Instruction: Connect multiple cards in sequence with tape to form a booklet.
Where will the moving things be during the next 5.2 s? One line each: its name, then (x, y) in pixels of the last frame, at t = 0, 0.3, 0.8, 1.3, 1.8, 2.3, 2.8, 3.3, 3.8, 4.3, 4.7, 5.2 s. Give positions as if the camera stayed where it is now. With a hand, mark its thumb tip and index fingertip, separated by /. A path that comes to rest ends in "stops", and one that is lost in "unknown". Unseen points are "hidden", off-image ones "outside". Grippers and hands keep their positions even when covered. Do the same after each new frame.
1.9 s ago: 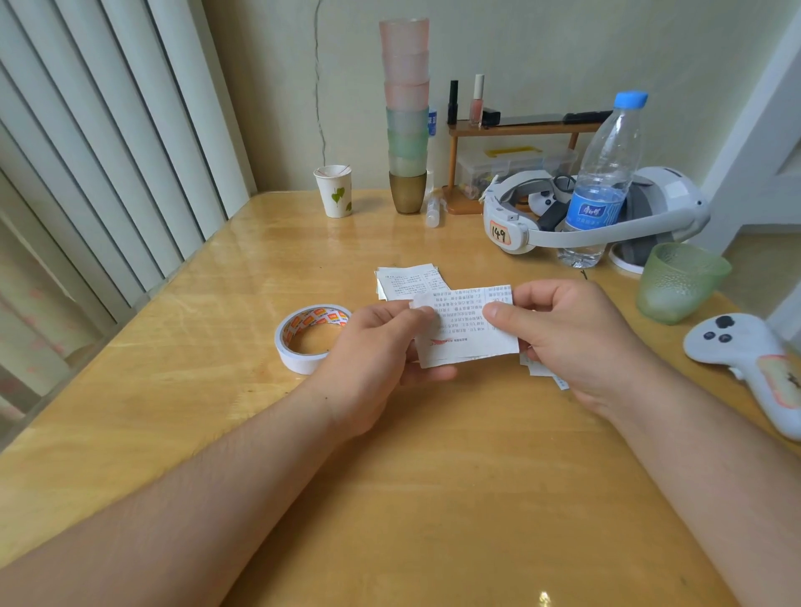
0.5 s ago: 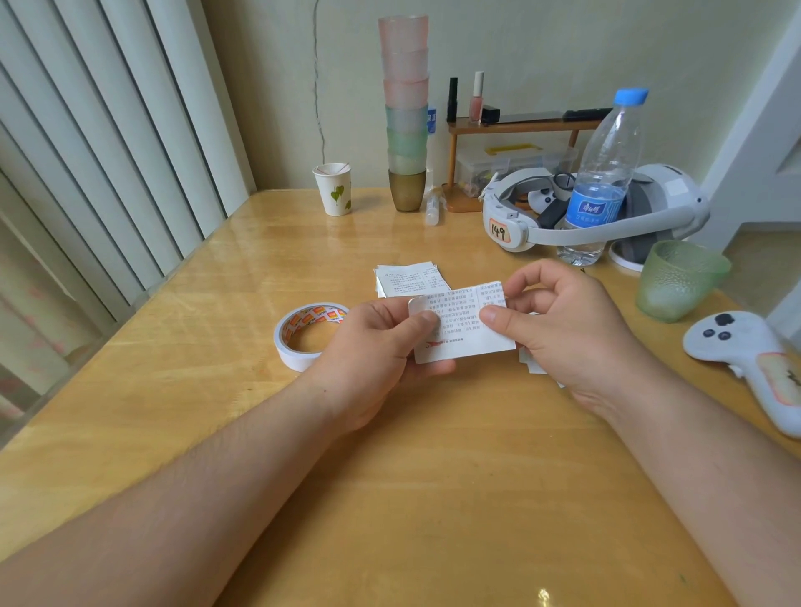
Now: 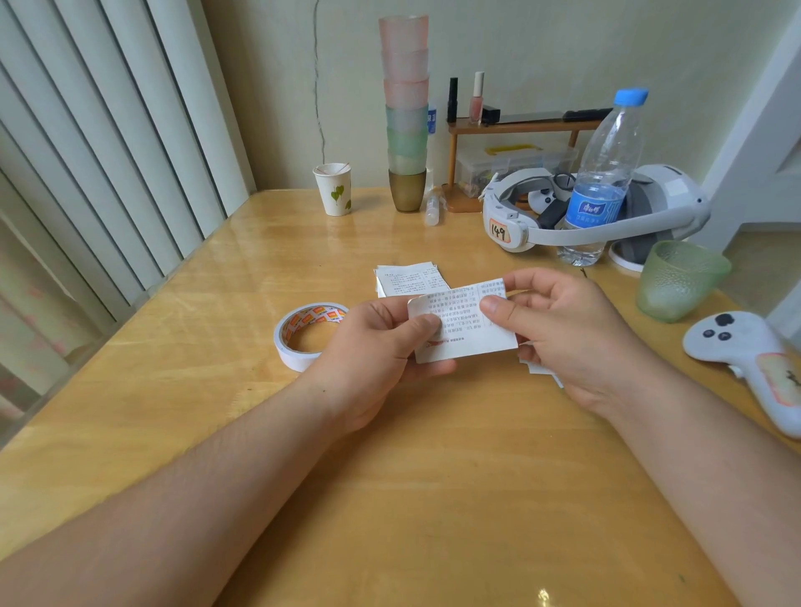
white printed card with red mark: (461, 322) (464, 324) (465, 322) (457, 325) (461, 331) (461, 348) (465, 334) (463, 322) (462, 321) (461, 314) (456, 347) (448, 307)
left hand: (435, 322)/(458, 315) (437, 322)/(463, 315) (452, 326)/(462, 317) (450, 318)/(456, 325) (446, 334)/(449, 355) (445, 337)/(454, 339) (453, 332)/(446, 353) (448, 318)/(450, 326) (449, 314)/(454, 320) (452, 312)/(458, 315) (444, 344)/(434, 360) (456, 314)/(462, 303)
right hand: (481, 304)/(487, 288) (465, 322)/(462, 314) (465, 327)/(454, 312) (455, 327)/(451, 322) (463, 333)/(469, 353) (460, 338)/(472, 359) (468, 336)/(473, 349) (463, 329)/(462, 328) (460, 321)/(450, 314) (461, 316)/(451, 317) (460, 333)/(458, 321) (463, 306)/(463, 311)

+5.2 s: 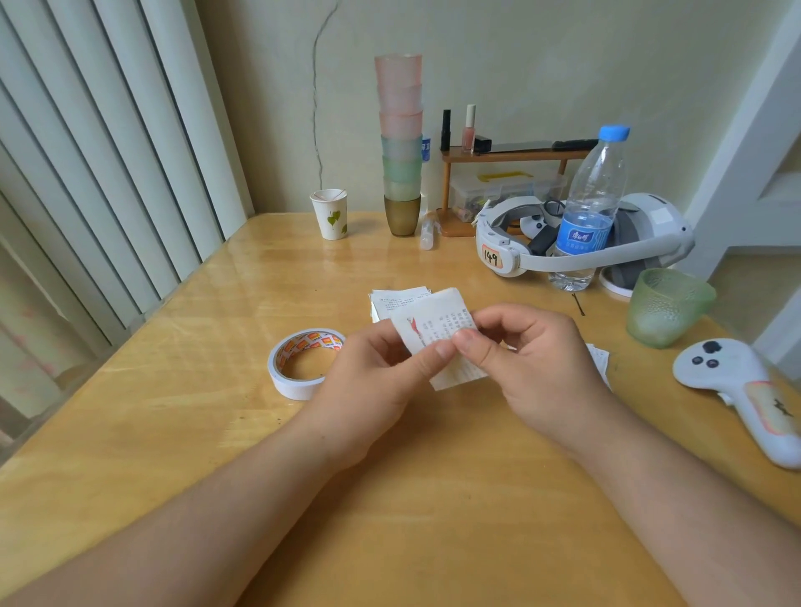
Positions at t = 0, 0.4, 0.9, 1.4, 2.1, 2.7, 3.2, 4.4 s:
white printed card with red mark: (441, 337) (453, 363) (454, 367) (450, 364) (458, 364) (453, 364) (456, 356) (445, 319)
left hand: (448, 343)/(455, 332) (443, 360)/(442, 367) (453, 367)/(449, 366) (447, 353)/(459, 349) (449, 359)/(455, 358) (449, 357)/(462, 357) (445, 349)/(462, 349) (411, 327)/(421, 318)
right hand: (455, 335)/(455, 341) (446, 375)/(455, 370) (455, 365)/(474, 387) (457, 371)/(470, 382) (461, 362)/(492, 383) (456, 361)/(452, 374) (461, 348)/(443, 346) (478, 326)/(459, 326)

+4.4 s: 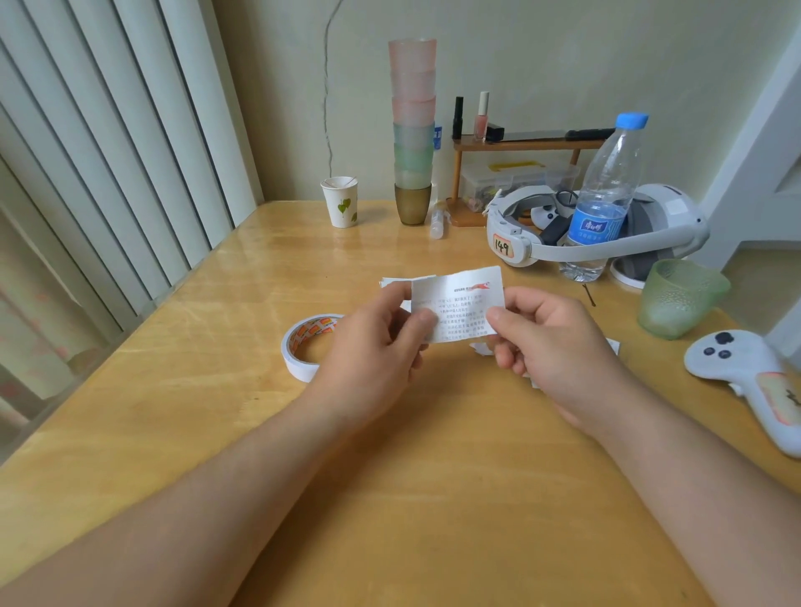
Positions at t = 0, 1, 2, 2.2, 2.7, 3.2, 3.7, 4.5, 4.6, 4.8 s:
white printed card with red mark: (458, 305) (417, 292) stops
white tape roll with orange core: (317, 348) (317, 348) (340, 354) (379, 334) (387, 336) (390, 341) (381, 344) stops
left hand: (424, 313)/(434, 304) (384, 293)/(375, 302) (368, 362)/(355, 348) (396, 349)/(393, 326) (417, 355)/(407, 328) (421, 355)/(414, 325) (418, 337)/(415, 338) (419, 345)/(419, 347) (420, 345)/(417, 350) (422, 338)/(419, 352)
right hand: (490, 313)/(472, 313) (447, 287)/(468, 301) (446, 334)/(437, 337) (435, 325)/(423, 321) (432, 332)/(422, 312) (429, 340)/(434, 343) (427, 336)/(433, 295) (432, 349)/(430, 352) (430, 346)/(430, 350) (433, 339)/(431, 343)

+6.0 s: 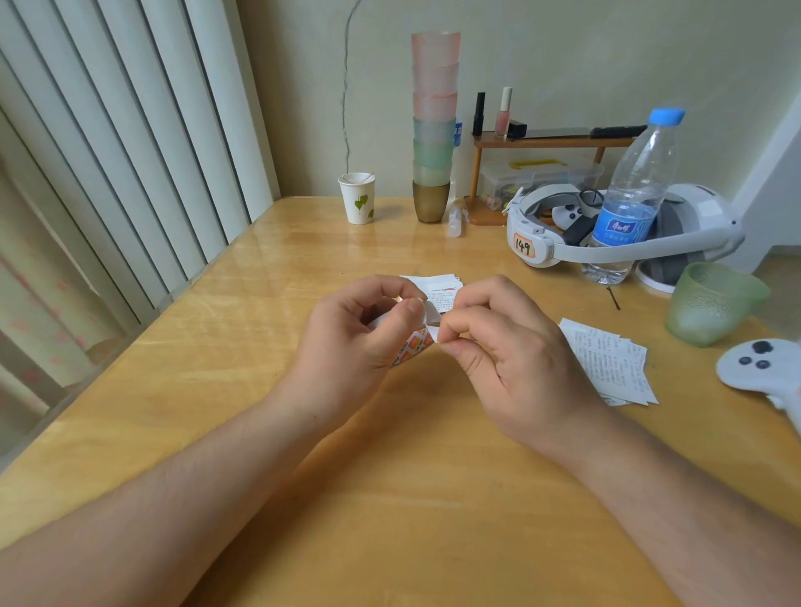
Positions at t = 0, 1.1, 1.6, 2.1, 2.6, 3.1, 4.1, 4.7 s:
white tape roll with orange core: (398, 332) (302, 361) stops
small white piece of tape: (434, 333) (448, 321) (445, 311) (448, 310) (448, 321) (445, 327) (465, 323) (469, 313)
left hand: (418, 304)/(420, 311) (430, 334)/(442, 303) (443, 327)/(459, 310) (440, 316)/(449, 322) (429, 309)/(446, 331) (416, 296)/(454, 331) (404, 280)/(477, 329) (452, 328)/(487, 318)
right hand: (452, 331)/(448, 335) (454, 321)/(459, 318) (454, 321)/(456, 310) (448, 321)/(448, 316) (444, 329)/(442, 311) (457, 333)/(448, 323) (454, 336)/(464, 291) (468, 320)/(468, 322)

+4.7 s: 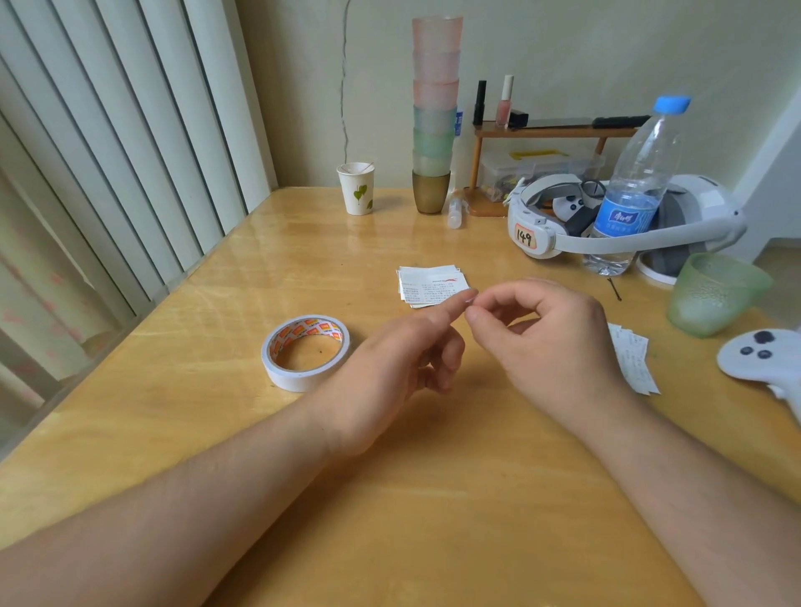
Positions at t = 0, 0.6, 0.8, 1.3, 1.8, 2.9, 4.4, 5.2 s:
left hand: (455, 317)/(490, 308) (470, 386)/(482, 285) (471, 385)/(481, 282) (489, 393)/(485, 275) (481, 387)/(493, 292) (455, 342)/(485, 312) (447, 321)/(474, 311) (483, 326)/(507, 311)
right hand: (471, 310)/(471, 312) (480, 302)/(477, 315) (477, 300)/(472, 302) (478, 291)/(475, 296) (487, 295)/(481, 305) (495, 298)/(489, 302) (506, 313)/(493, 320) (581, 365)/(581, 308)

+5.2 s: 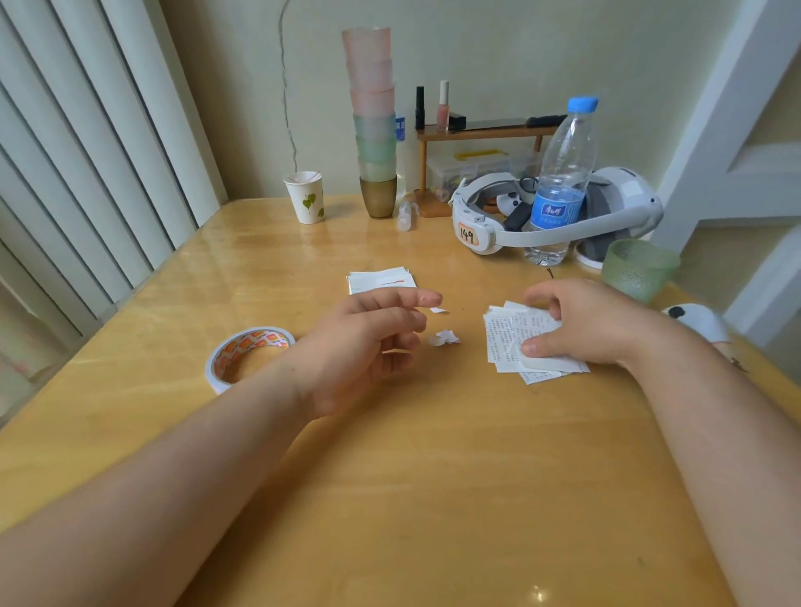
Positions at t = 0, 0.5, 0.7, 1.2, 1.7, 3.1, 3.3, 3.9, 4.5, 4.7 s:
white card with printed text: (536, 342) (529, 341) (498, 313) (407, 319) (395, 327) (411, 333) (405, 335) (412, 336) stops
left hand: (420, 324)/(442, 307) (417, 344)/(438, 324) (417, 343)/(437, 320) (407, 329)/(409, 289) (389, 333)/(412, 290) (394, 329)/(420, 313) (398, 331)/(422, 317) (394, 329)/(421, 317) (395, 328)/(418, 316) (399, 323)/(421, 316)
right hand: (521, 353)/(519, 299) (518, 350)/(532, 311) (486, 320)/(492, 272) (431, 307)/(432, 297) (435, 309)/(425, 302) (432, 314)/(406, 308) (431, 318)/(407, 313) (431, 331)/(405, 315) (436, 333)/(410, 310) (439, 337)/(408, 315)

